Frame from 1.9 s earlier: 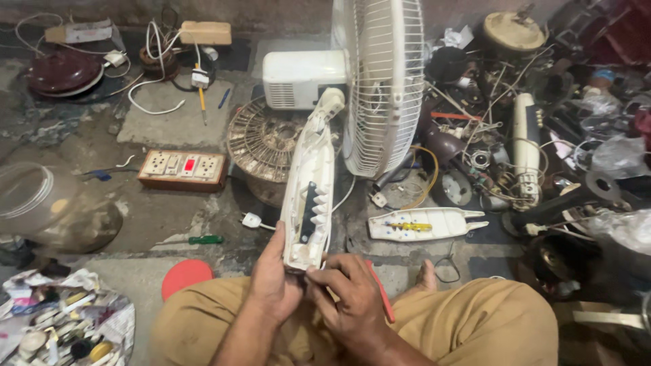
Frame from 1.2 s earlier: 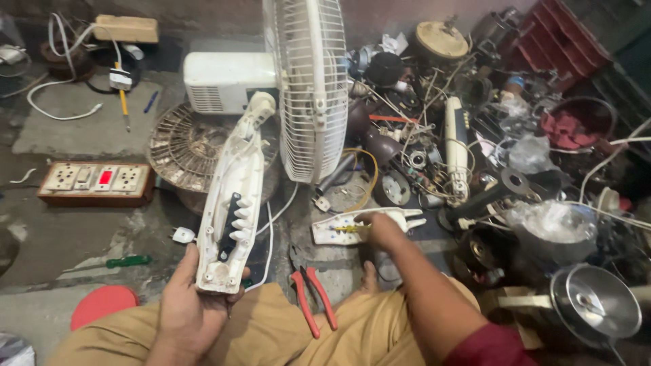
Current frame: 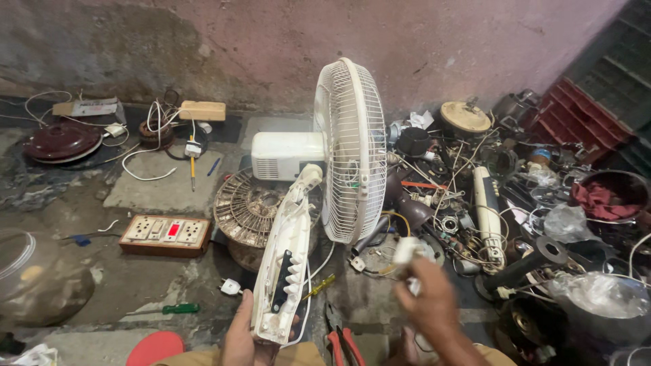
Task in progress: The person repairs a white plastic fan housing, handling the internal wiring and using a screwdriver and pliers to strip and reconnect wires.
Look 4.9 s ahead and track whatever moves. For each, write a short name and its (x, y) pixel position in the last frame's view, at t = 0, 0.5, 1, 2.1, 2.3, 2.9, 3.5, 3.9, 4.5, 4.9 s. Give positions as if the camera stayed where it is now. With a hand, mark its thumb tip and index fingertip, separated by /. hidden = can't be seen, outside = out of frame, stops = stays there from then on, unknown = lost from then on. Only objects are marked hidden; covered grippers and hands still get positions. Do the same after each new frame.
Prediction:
white electric fan: (317, 178) (319, 179) (320, 181) (322, 186) (322, 186) (322, 186) (300, 186) (294, 186) (295, 185) (306, 182)
white fan cover with blue button panel: (409, 259) (439, 279) (384, 270) (348, 312) (352, 320) (330, 278) (298, 265) (280, 268) (279, 266) (297, 270)
left hand: (245, 294)/(278, 285) (246, 293)/(278, 285) (246, 296)/(276, 287) (313, 310)/(318, 289) (325, 300)/(330, 287) (255, 278)/(255, 267) (256, 281)/(270, 276) (256, 280)/(270, 273) (251, 282)/(270, 273) (252, 283)/(270, 277)
right hand: (403, 284)/(407, 275) (519, 298)/(508, 291) (465, 303)/(456, 299) (436, 340)/(424, 315) outside/(417, 331) (316, 330)/(347, 282) (291, 287)/(324, 260) (264, 288)/(310, 252) (269, 290)/(309, 254) (312, 265)/(319, 248)

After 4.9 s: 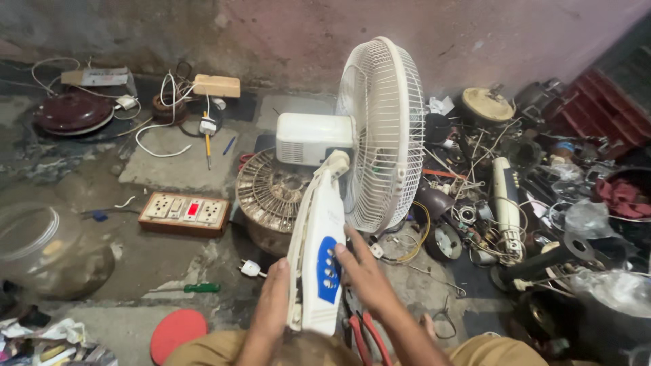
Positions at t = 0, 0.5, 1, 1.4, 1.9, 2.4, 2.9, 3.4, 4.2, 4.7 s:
white electric fan: (344, 163) (383, 160) (373, 160) (358, 164) (356, 160) (360, 166) (369, 166) (358, 166) (345, 174) (341, 173)
white fan cover with blue button panel: (325, 252) (328, 251) (326, 252) (320, 254) (320, 249) (322, 250) (319, 249) (312, 250) stops
left hand: (279, 264)/(295, 258) (314, 298)/(304, 285) (327, 306)/(308, 289) (324, 305)/(301, 281) (319, 308)/(303, 274) (331, 313)/(309, 274) (320, 314)/(298, 279) (309, 303)/(289, 279) (305, 282)/(305, 264) (305, 309)/(273, 282)
right hand: (341, 248)/(345, 231) (336, 215)/(352, 192) (332, 191)/(352, 163) (327, 189)/(348, 166) (329, 224)/(320, 218) (334, 221)/(308, 226) (333, 225)/(309, 226) (333, 218)/(304, 227) (336, 219)/(311, 231) (335, 220)/(311, 228)

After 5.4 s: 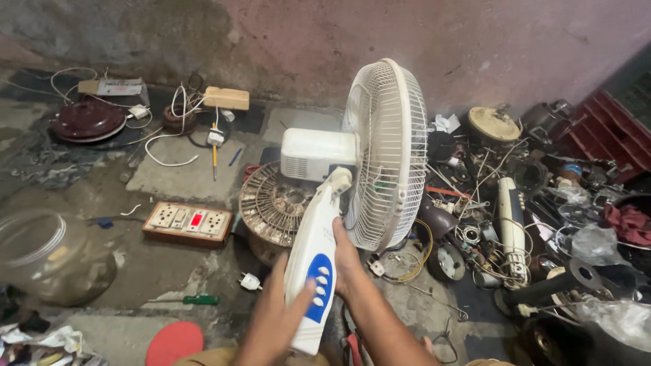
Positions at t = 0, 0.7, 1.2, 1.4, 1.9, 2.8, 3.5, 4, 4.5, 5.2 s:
white electric fan: (348, 180) (346, 186) (352, 188) (348, 188) (349, 190) (368, 183) (390, 191) (398, 189) (391, 181) (371, 175)
white fan cover with blue button panel: (317, 266) (315, 276) (321, 267) (320, 265) (322, 263) (331, 241) (352, 232) (372, 231) (371, 227) (348, 242)
left hand: (308, 286)/(286, 256) (319, 241)/(312, 226) (323, 255)/(319, 234) (322, 254)/(315, 236) (280, 256)/(280, 255) (315, 260)/(307, 251) (323, 229)/(333, 244) (326, 286)/(363, 247) (327, 277)/(365, 250) (320, 312)/(347, 287)
right hand: (336, 219)/(311, 225) (336, 285)/(306, 286) (336, 282)/(303, 283) (336, 289)/(306, 286) (338, 287)/(306, 281) (357, 285)/(335, 282) (353, 299)/(363, 271) (369, 287)/(374, 263) (359, 304)/(372, 263) (377, 248)/(369, 240)

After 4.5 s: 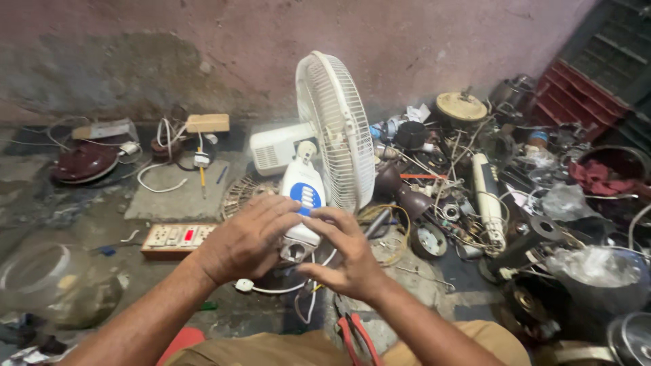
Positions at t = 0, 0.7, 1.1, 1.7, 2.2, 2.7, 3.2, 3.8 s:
white electric fan: (313, 155) (311, 158) (315, 163) (303, 163) (306, 168) (308, 165) (349, 168) (362, 172)
white fan cover with blue button panel: (303, 195) (300, 219) (299, 228) (290, 239) (301, 249) (303, 244) (364, 254) (373, 249)
left hand: (274, 244)/(297, 213) (276, 276)/(292, 249) (257, 247)/(253, 222) (285, 215)/(287, 213) (278, 211)/(299, 219) (282, 207)/(298, 210) (324, 205)/(338, 210) (345, 189)/(341, 196)
right hand: (303, 262)/(304, 222) (331, 223)/(327, 219) (321, 222)/(300, 227) (347, 205)/(356, 199) (321, 120)/(363, 84) (341, 108)/(369, 89) (414, 122)/(420, 117) (424, 160)/(420, 158)

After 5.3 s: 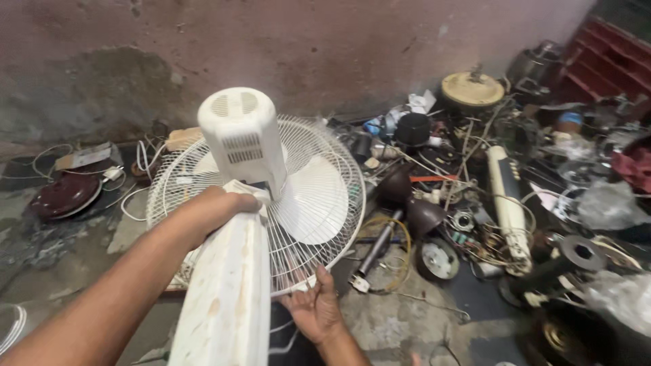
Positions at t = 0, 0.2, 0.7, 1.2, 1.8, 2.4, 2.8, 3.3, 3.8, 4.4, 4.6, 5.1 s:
white electric fan: (254, 198) (246, 199) (235, 190) (225, 197) (225, 197) (225, 197) (225, 197) (225, 197) (225, 197) (223, 207) (211, 201) (217, 199)
left hand: (257, 201)/(257, 202) (239, 202)/(245, 205) (228, 181)/(237, 197) (140, 229)/(169, 235) (145, 303)/(168, 296) (132, 329)/(153, 317) (107, 361)/(129, 345) outside outside outside outside outside
right hand: (322, 264)/(295, 253) (312, 259)/(296, 250) (354, 249)/(349, 247) (480, 255)/(477, 253) (535, 276)/(532, 274) (479, 289)/(478, 285) (468, 293)/(463, 288) (444, 274)/(449, 268) outside outside outside/(222, 362) (349, 335)/(343, 297)

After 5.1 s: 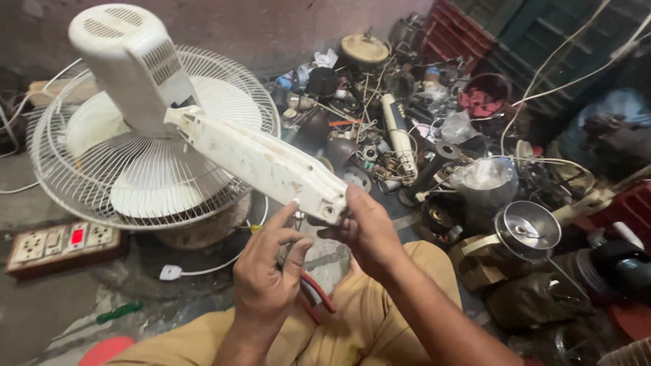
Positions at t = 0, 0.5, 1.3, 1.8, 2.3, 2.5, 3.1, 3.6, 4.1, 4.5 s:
red-handled pliers: (313, 293) (313, 293) (313, 293) (292, 279) (282, 289) (297, 287) stops
green-handled screwdriver with yellow shaft: (241, 300) (241, 300) (241, 300) (241, 300) (241, 300) (232, 304) (278, 268) (282, 260) (304, 270) (311, 275)
left hand: (306, 241)/(294, 234) (311, 234)/(300, 232) (307, 230)/(304, 220) (196, 227)/(198, 217) (142, 251)/(136, 255) (160, 250)/(154, 244) (132, 244)/(136, 237) (215, 244)/(229, 237) (232, 261)/(232, 259) (279, 299)/(262, 298)
right hand: (349, 194)/(330, 183) (375, 156)/(346, 159) (378, 162)/(349, 164) (299, 287)/(297, 273) (282, 285)/(280, 281) (239, 307)/(229, 299) (290, 285)/(282, 279) (294, 281)/(292, 270) (319, 289)/(317, 273) (337, 277)/(330, 271)

